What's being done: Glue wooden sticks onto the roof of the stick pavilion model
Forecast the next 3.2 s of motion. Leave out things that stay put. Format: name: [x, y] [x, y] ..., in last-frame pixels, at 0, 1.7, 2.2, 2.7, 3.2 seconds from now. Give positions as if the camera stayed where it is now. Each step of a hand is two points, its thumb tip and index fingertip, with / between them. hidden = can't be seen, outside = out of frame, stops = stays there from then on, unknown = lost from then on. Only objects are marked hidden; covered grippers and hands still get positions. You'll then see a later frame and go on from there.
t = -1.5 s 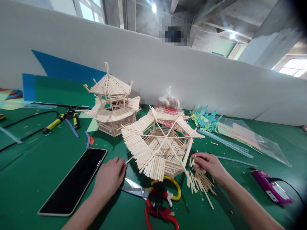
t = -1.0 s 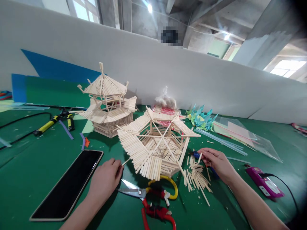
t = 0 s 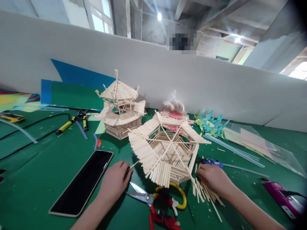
right hand: [201, 172]/[200, 178] [165, 192]/[159, 189] [163, 189]/[159, 186] [165, 187]/[161, 184] [168, 185]/[162, 184]

